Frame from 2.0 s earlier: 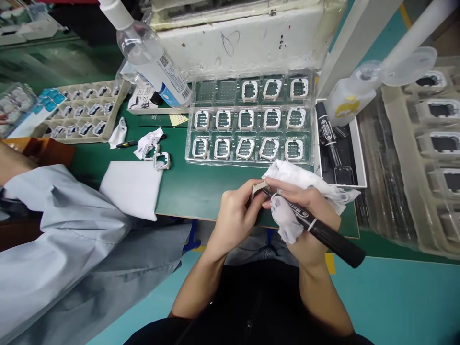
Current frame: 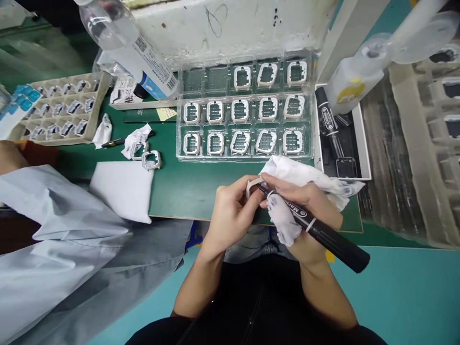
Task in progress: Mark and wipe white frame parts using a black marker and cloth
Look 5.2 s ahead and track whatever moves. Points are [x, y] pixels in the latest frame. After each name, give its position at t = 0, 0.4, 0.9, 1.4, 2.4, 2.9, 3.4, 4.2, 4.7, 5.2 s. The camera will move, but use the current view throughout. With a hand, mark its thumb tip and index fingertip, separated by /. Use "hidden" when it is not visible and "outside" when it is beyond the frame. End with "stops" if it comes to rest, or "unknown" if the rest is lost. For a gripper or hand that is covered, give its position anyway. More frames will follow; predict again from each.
black marker: [316, 228] [317, 227] [319, 227] [319, 229] [328, 225] [314, 222] [300, 213] [318, 217] [340, 221] [343, 228]
small ink-stained white cloth: [283, 220] [284, 220] [285, 220] [286, 223] [297, 222] [292, 221] [280, 208] [287, 214] [300, 217] [301, 221]
white square frame part: [254, 187] [255, 187] [256, 187] [255, 188] [251, 188] [254, 192] [246, 190] [249, 190] [247, 189] [245, 190]
left hand: [262, 190]/[269, 188] [263, 189]/[270, 189] [263, 190]/[271, 189] [262, 191]/[271, 189] [270, 182]/[267, 186] [271, 197]/[269, 192] [260, 196]/[260, 176] [268, 186]/[268, 188] [261, 183]/[264, 190] [259, 183]/[263, 189]
right hand: [270, 198]/[272, 199] [271, 201]/[274, 200] [270, 199]/[272, 200] [268, 205]/[275, 202] [297, 198]/[297, 192] [250, 224]/[293, 186] [258, 207]/[285, 178] [286, 199]/[313, 183] [299, 187]/[317, 185] [305, 187]/[318, 183]

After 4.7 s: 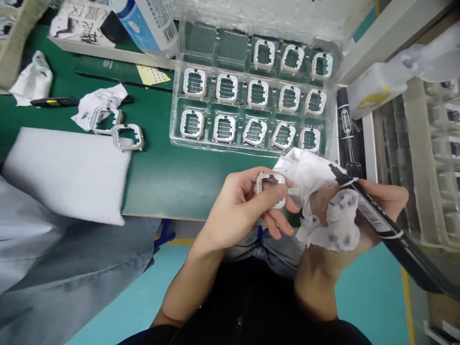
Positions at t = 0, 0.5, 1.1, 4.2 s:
black marker: [388, 230] [391, 238] [384, 249] [354, 232]
small ink-stained white cloth: [333, 223] [333, 227] [329, 227] [317, 223]
right hand: [335, 192]/[352, 190] [344, 192]/[351, 189] [324, 197]/[344, 197] [306, 203]/[342, 191]

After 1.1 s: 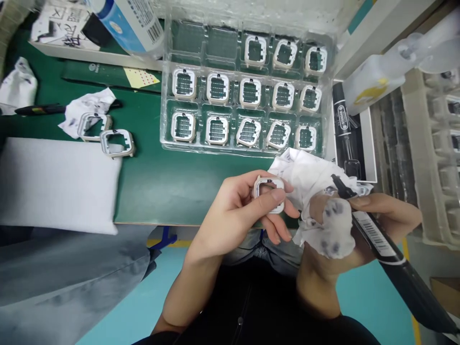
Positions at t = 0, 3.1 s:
black marker: [388, 254] [355, 236]
small ink-stained white cloth: [329, 230] [316, 226]
right hand: [323, 197]/[344, 198] [304, 205]/[342, 192]

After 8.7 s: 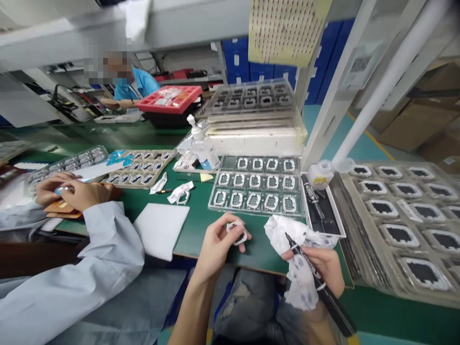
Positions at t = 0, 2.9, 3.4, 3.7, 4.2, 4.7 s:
black marker: [318, 284] hidden [293, 269] [293, 267] [294, 264] [296, 269]
small ink-stained white cloth: [301, 283] hidden [274, 265] [275, 265] [276, 264] [278, 271]
white square frame part: [236, 232] [258, 229] [258, 229] [257, 232] stops
left hand: [246, 221]/[244, 225] [263, 231]/[269, 223] [263, 232]/[270, 226] [266, 231]/[267, 234] stops

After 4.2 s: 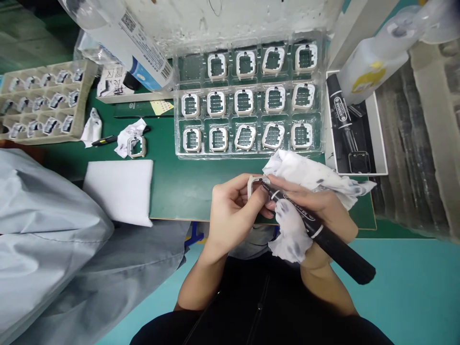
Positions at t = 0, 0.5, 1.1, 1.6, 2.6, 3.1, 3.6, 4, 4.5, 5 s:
left hand: [272, 186]/[272, 187] [273, 184]/[270, 190] [269, 182]/[266, 193] [274, 183]/[274, 184] [266, 185]/[271, 181] [264, 185]/[271, 181] [266, 185]/[271, 185] [269, 184]/[268, 196] [272, 181]/[268, 188] [271, 181]/[272, 181]
right hand: [278, 203]/[269, 195] [276, 208]/[268, 200] [278, 200]/[268, 190] [287, 205]/[275, 195] [285, 208]/[289, 195] [276, 208]/[278, 193] [289, 206]/[277, 194] [292, 207]/[280, 194] [295, 204]/[279, 194] unknown

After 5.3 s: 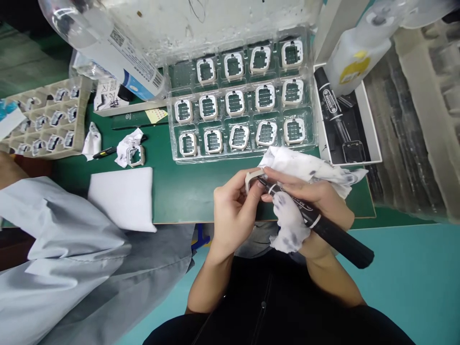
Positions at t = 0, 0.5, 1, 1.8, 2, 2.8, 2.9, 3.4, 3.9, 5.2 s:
black marker: [318, 221] [320, 221] [322, 218] [320, 219] [319, 219] [317, 223] [321, 223] [328, 225] [337, 212] [326, 215]
small ink-stained white cloth: [289, 223] [291, 223] [295, 222] [293, 224] [292, 223] [287, 223] [291, 223] [302, 231] [298, 217] [288, 214]
white square frame part: [256, 180] [256, 181] [256, 181] [254, 184] [255, 182] [254, 182] [256, 181] [250, 182] [246, 183] [240, 181]
left hand: [263, 179]/[269, 174] [262, 179]/[268, 173] [262, 181]/[269, 176] [264, 180]/[268, 178] [264, 180]/[268, 175] [260, 180]/[264, 175] [262, 181]/[267, 177] [261, 175]/[262, 174] [258, 174]/[259, 175] [250, 171]/[253, 165]
right hand: [279, 200]/[273, 188] [283, 199]/[271, 189] [280, 197]/[279, 193] [275, 200]/[279, 190] [274, 199]/[278, 188] [272, 199]/[272, 188] [276, 201]/[276, 188] [299, 208]/[284, 189] [292, 196]/[317, 173] [288, 194]/[308, 175]

